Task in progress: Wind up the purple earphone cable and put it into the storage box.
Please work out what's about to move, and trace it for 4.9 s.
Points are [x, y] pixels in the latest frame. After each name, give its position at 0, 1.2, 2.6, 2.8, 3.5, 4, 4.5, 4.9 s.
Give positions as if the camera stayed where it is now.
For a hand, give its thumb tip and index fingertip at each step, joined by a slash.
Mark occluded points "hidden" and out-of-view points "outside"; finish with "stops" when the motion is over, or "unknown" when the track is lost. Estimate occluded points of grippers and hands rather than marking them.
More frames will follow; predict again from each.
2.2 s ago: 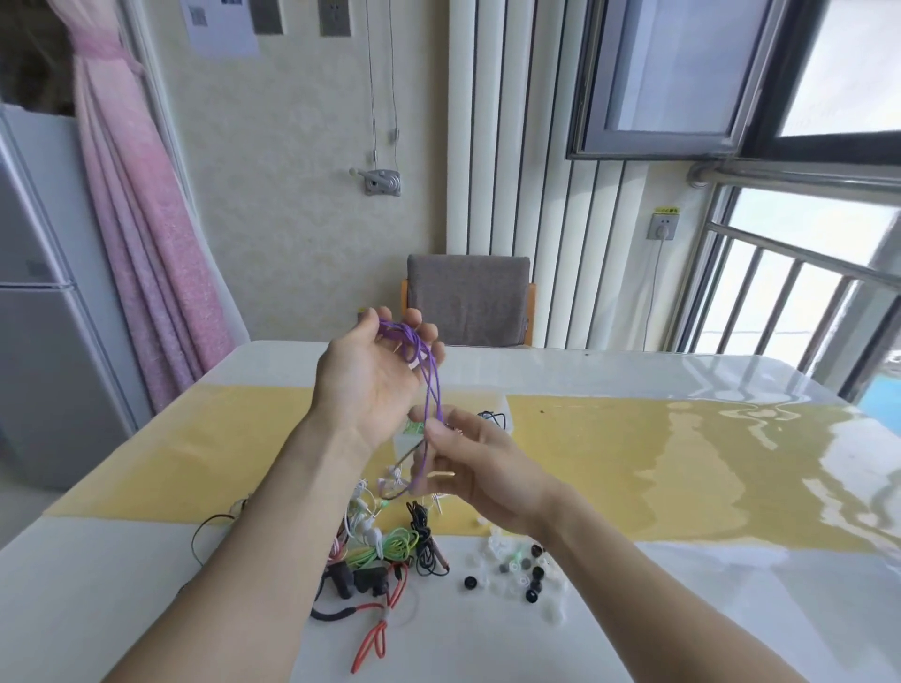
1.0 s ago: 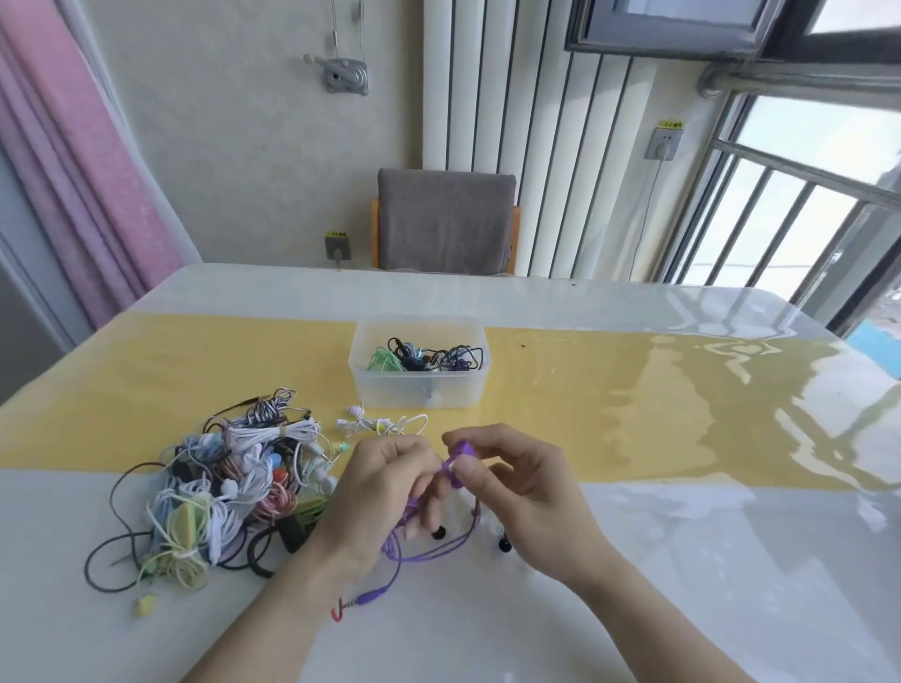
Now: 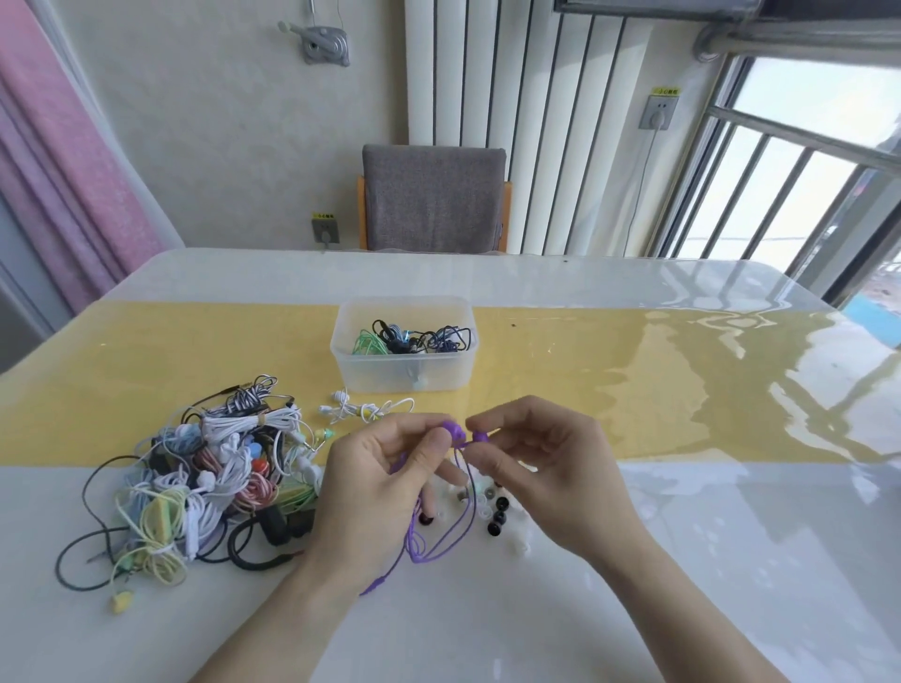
purple earphones: [427, 518] [413, 544] [429, 529] [429, 530] [441, 548] [437, 557] [439, 561] [444, 556]
white silicone ear tip: hidden hidden [475, 435] [473, 438] [474, 452] [473, 451] [471, 462] [469, 464]
left hand: [447, 432]/[458, 425] [445, 445]/[461, 462] [454, 442]/[463, 429] [451, 441]/[462, 428] [456, 443]/[467, 444] [454, 449]/[462, 448] [452, 451]/[465, 455] [448, 453]/[454, 458]
right hand: [468, 452]/[477, 431] [538, 444]/[523, 439] [479, 459]/[478, 445] [484, 450]/[474, 449] [484, 453]/[473, 453] [481, 447]/[467, 449] [479, 465]/[469, 457] [478, 471]/[463, 470]

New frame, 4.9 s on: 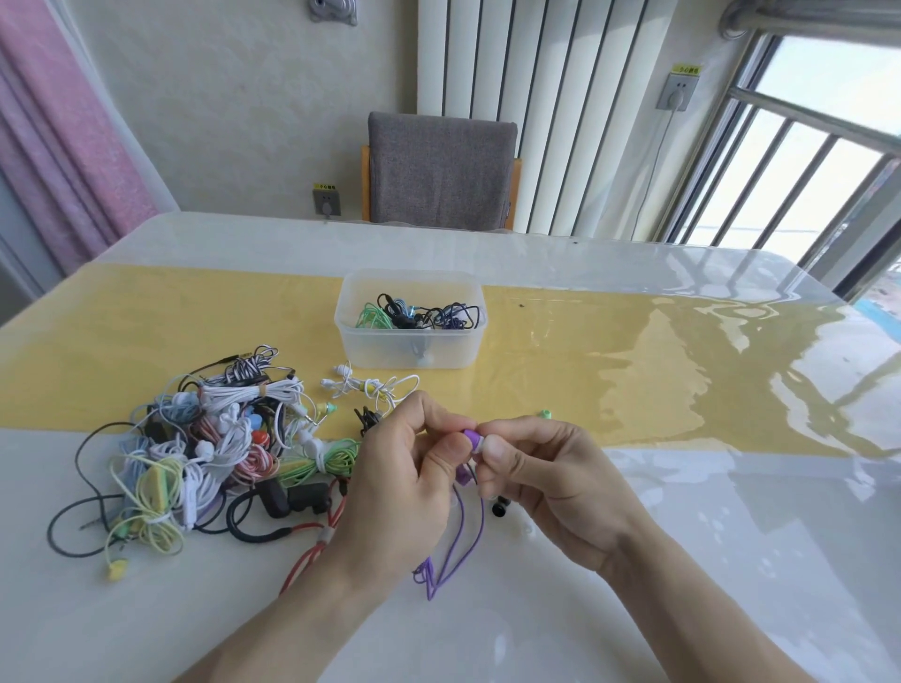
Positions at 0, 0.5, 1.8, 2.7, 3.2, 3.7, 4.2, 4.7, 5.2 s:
purple earphones: [450, 535] [441, 545] [430, 535] [405, 549] [415, 524] [438, 531] [436, 542] [429, 554] [428, 564]
white silicone ear tip: [480, 444] [483, 434] [453, 424] [408, 419] hidden hidden hidden hidden [431, 447]
white silicone ear tip: hidden hidden hidden [537, 466] [478, 453] [493, 424] [478, 431] [480, 437] [485, 440]
left hand: [457, 431]/[464, 437] [473, 441]/[480, 441] [438, 425]/[462, 423] [427, 413]/[440, 429] [449, 399]/[409, 421] [455, 408]/[474, 417] [455, 410]/[469, 416] [459, 421]/[468, 429] [461, 425]/[463, 435]
right hand: [489, 450]/[473, 450] [493, 440]/[492, 435] [536, 467]/[521, 468] [540, 467]/[546, 465] [461, 467]/[465, 457] [483, 441]/[482, 414] [492, 433]/[477, 426] [492, 440]/[480, 432] [490, 440]/[475, 440]

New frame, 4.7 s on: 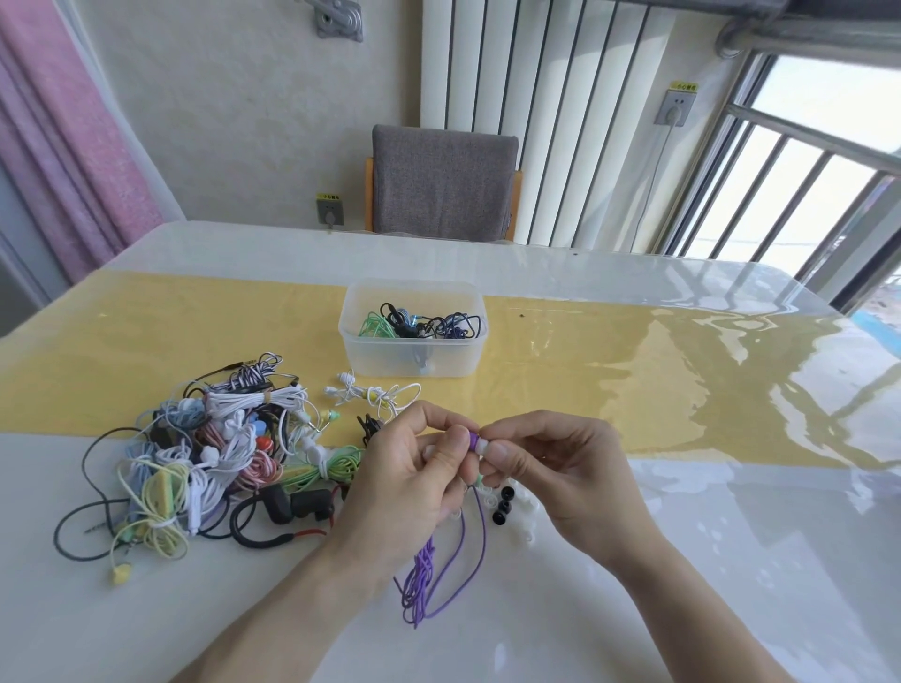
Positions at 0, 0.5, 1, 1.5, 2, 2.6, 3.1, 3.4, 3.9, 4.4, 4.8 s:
purple earphones: [431, 560] [429, 569] [429, 565] [432, 574] [426, 576] [434, 568] [439, 564] [441, 549] [415, 488] [468, 356] [434, 268]
white silicone ear tip: [481, 445] [486, 448] [482, 453] [487, 456] [487, 463] [463, 444] [479, 441] [469, 422] hidden hidden hidden
left hand: [460, 429]/[470, 437] [463, 432]/[465, 443] [466, 440]/[472, 452] [472, 440]/[473, 450] [471, 444]/[473, 458] [460, 446]/[458, 459] [460, 427]/[467, 438] [451, 418]/[473, 415] [381, 366]/[401, 387] [392, 335]/[412, 336] [410, 283]/[435, 279]
right hand: [493, 448]/[482, 440] [491, 448]/[476, 448] [489, 452]/[492, 452] [490, 463]/[483, 465] [489, 472]/[474, 465] [478, 458]/[468, 438] [481, 447]/[480, 440] [484, 477]/[492, 397] [407, 559]/[415, 516] [468, 364]/[495, 387] [439, 273]/[446, 284]

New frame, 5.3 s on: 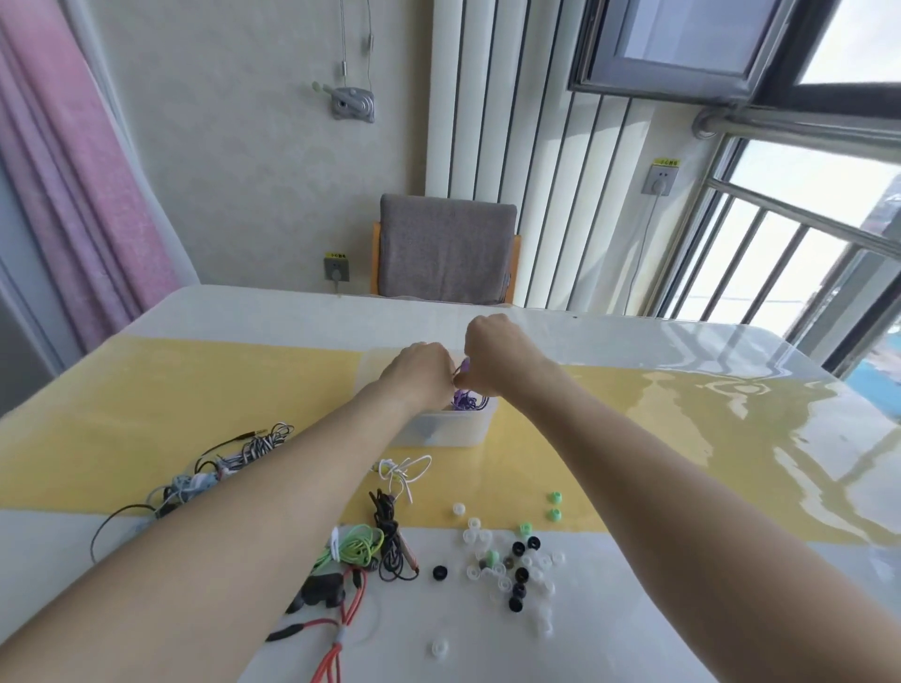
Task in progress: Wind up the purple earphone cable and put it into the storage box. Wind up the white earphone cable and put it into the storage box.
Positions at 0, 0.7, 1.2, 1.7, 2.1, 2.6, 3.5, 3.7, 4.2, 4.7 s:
white earphones: [398, 472] [398, 472] [378, 422] [427, 483] [454, 507] [485, 517] [487, 602] [451, 597] [459, 560] [448, 547]
left hand: [439, 380]/[438, 398] [365, 452]/[410, 439] [389, 384]/[391, 384] [475, 484]/[464, 470] [485, 514]/[482, 493] [471, 480]/[485, 476] [495, 516]/[491, 522] [485, 527]/[493, 526] [478, 500]/[473, 493] [475, 510]/[477, 482]
right hand: [461, 374]/[480, 366] [433, 358]/[437, 372] [447, 391]/[444, 387] [494, 497]/[485, 482] [493, 500]/[487, 484] [520, 493]/[510, 491] [487, 524]/[476, 520] [484, 520]/[476, 496] [496, 516]/[482, 505] [543, 490]/[547, 489]

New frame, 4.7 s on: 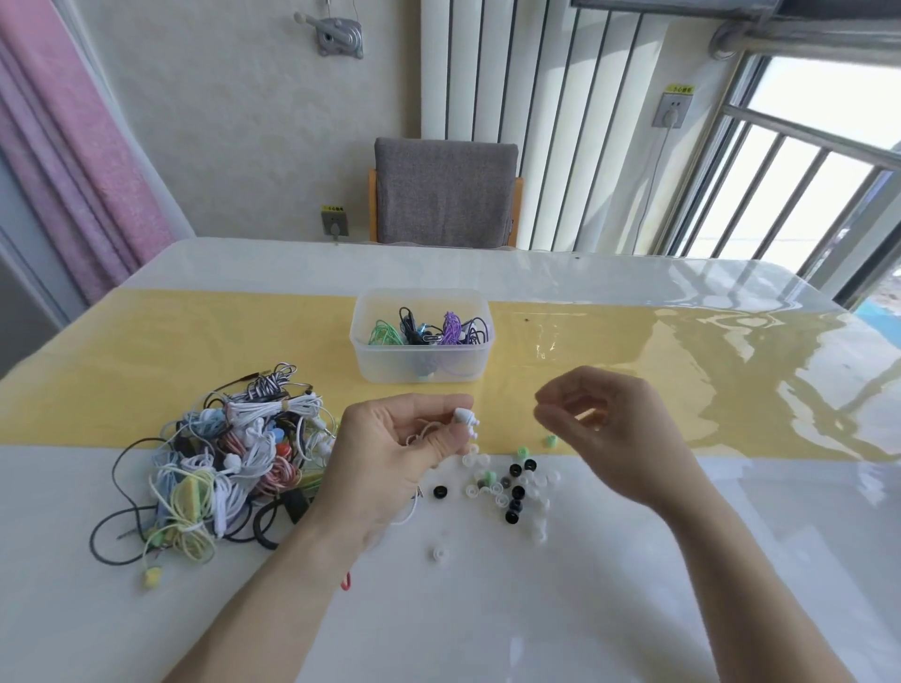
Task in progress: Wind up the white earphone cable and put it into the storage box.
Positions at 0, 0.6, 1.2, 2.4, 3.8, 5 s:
white earphones: [434, 444] [451, 464] [466, 443] [453, 498] [443, 437] [466, 479]
white silicone ear tip: hidden hidden [508, 422] [501, 446] [483, 421] [502, 434]
left hand: [468, 428]/[471, 403] [477, 427]/[485, 413] [492, 427]/[496, 410] [487, 454]/[492, 444] [474, 423]/[476, 412] [493, 440]/[491, 431]
right hand: [537, 412]/[540, 410] [560, 443]/[558, 446] [514, 437]/[507, 422] [508, 451]/[498, 442] [492, 431]/[472, 426] [514, 451]/[505, 444]

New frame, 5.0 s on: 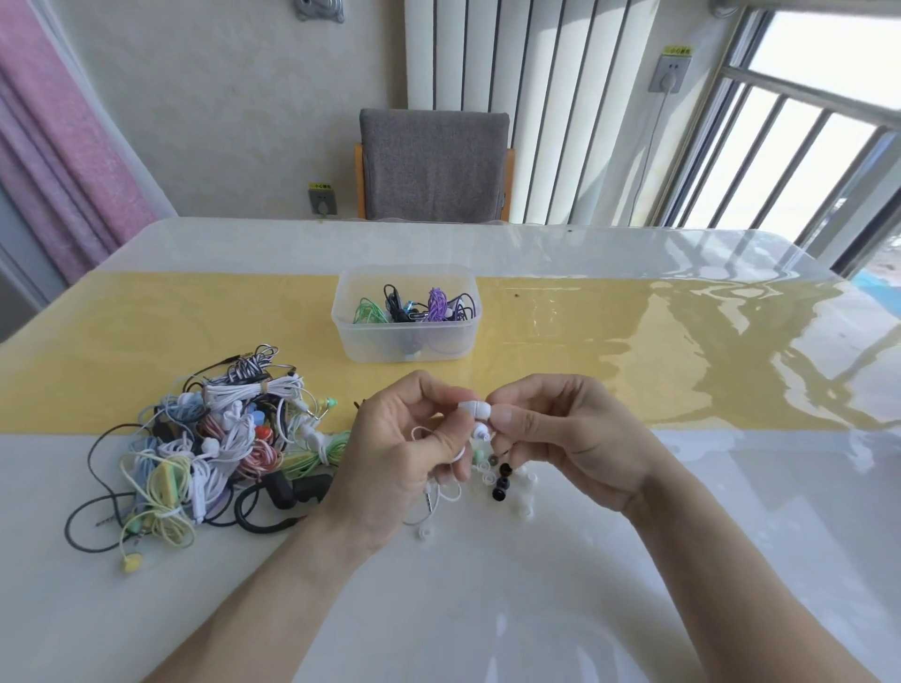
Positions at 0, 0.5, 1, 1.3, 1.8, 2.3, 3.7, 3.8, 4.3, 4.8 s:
white earphones: [448, 458] [442, 454] [440, 458] [444, 465] [443, 463] [439, 465] [429, 485] [431, 490] [425, 462] [435, 440]
white silicone ear tip: [484, 411] [459, 385] [461, 387] [452, 394] [449, 394] [452, 398] [442, 411] [445, 414] [432, 395] [439, 393]
white silicone ear tip: hidden hidden [521, 405] [483, 396] [482, 401] [480, 410] [465, 429] [466, 431] [456, 407] [462, 404]
left hand: [475, 417]/[473, 408] [452, 394]/[468, 378] [466, 409]/[467, 382] [465, 410]/[460, 382] [463, 410]/[457, 385] [462, 408]/[457, 388] [458, 426]/[455, 410] [464, 429]/[460, 413] [446, 405]/[444, 390] [452, 401]/[449, 384]
right hand: [497, 427]/[488, 421] [539, 482]/[524, 476] [523, 413]/[525, 406] [488, 404]/[486, 397] [491, 413]/[480, 397] [490, 410]/[475, 410] [471, 428]/[466, 419] [474, 428]/[468, 417] [471, 411]/[457, 401] [464, 414]/[461, 387]

